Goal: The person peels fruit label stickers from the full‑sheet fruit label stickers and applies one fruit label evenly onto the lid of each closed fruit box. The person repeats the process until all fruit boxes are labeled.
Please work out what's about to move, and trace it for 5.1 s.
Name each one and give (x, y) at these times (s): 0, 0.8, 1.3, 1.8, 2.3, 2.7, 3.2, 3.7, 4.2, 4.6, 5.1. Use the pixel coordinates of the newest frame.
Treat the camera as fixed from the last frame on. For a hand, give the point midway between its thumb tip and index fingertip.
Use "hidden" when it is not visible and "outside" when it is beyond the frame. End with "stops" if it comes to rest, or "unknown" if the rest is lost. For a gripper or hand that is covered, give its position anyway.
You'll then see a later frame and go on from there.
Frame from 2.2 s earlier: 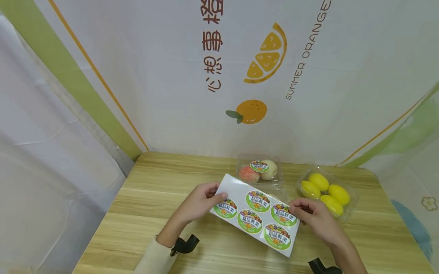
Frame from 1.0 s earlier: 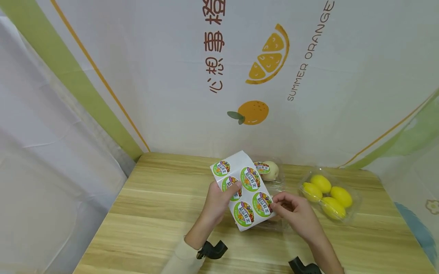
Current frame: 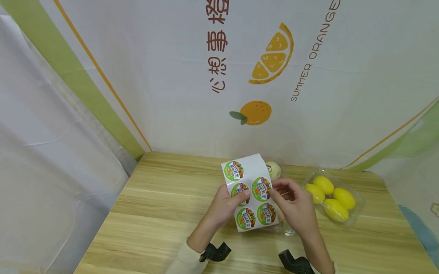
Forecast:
white sheet of fruit label stickers: (250, 192) (254, 198) (255, 203) (254, 198) (253, 200) (253, 203) (251, 199) (253, 196) (250, 196) stops
oval fruit label sticker: (261, 189) (265, 198) (265, 197) (265, 193) (264, 193) (265, 196) (266, 196) (265, 191) (264, 192) stops
right hand: (267, 189) (265, 189) (265, 191) (259, 193) (256, 196) (253, 197) (255, 196) stops

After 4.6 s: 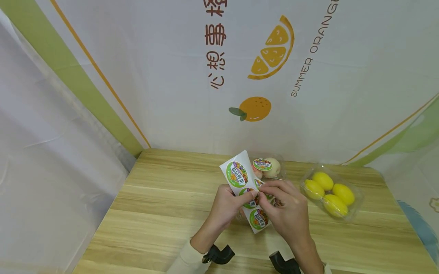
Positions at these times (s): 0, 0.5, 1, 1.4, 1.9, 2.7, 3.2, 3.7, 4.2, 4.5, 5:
white sheet of fruit label stickers: (249, 193) (249, 193) (249, 192) (249, 193) (250, 193) (248, 194) (250, 201) (250, 205) stops
oval fruit label sticker: (264, 191) (264, 192) (265, 192) (265, 191) (264, 190) (262, 188) (260, 193) (261, 202) (262, 205) (262, 206) (264, 208)

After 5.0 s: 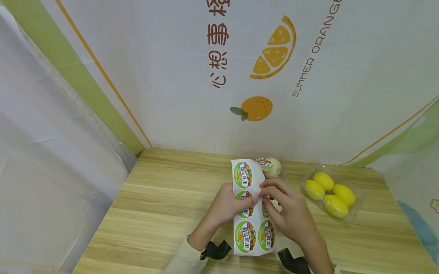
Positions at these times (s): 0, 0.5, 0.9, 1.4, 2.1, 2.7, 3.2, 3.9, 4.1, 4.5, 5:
white sheet of fruit label stickers: (252, 206) (252, 207) (251, 208) (250, 208) (249, 203) (246, 202) (243, 200) (242, 199) (243, 197) (237, 196) (219, 190)
left hand: (254, 198) (255, 198) (255, 199) (254, 199) (252, 196) (247, 192) (244, 191) (243, 189) (243, 189) (237, 186) (216, 177)
right hand: (259, 199) (258, 198) (261, 198) (262, 197) (264, 197) (266, 195) (268, 195) (269, 195) (268, 196) (270, 196) (274, 195)

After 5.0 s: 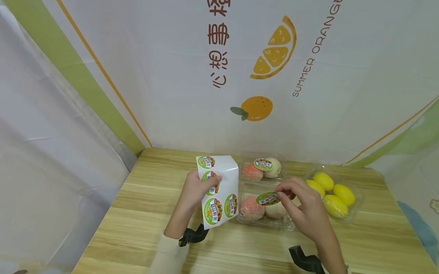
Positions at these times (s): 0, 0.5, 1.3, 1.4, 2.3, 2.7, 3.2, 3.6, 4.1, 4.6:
white sheet of fruit label stickers: (219, 190) (212, 191) (221, 198) stops
oval fruit label sticker: (268, 199) (268, 198) (267, 199) (267, 199) (265, 199) (259, 203) (258, 208) (257, 207) (252, 195) (250, 190)
left hand: (216, 177) (210, 176) (214, 189) (213, 190) (218, 186) (249, 194) (254, 202) (254, 203) (247, 190) (243, 185)
right hand: (274, 195) (272, 194) (272, 194) (272, 194) (269, 196) (263, 198) (257, 201) (256, 201) (260, 196) (248, 201)

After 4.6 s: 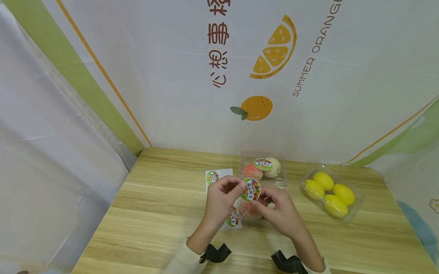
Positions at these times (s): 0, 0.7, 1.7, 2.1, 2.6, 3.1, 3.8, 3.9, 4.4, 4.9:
oval fruit label sticker: (250, 190) (252, 188) (260, 187) (262, 188) (262, 191) (263, 192) (265, 196) stops
left hand: (243, 185) (243, 184) (249, 192) (250, 193) (250, 192) (251, 194) (252, 196) (252, 197) stops
right hand: (248, 201) (252, 199) (267, 192) (270, 191) (270, 192) (270, 192) (271, 196) stops

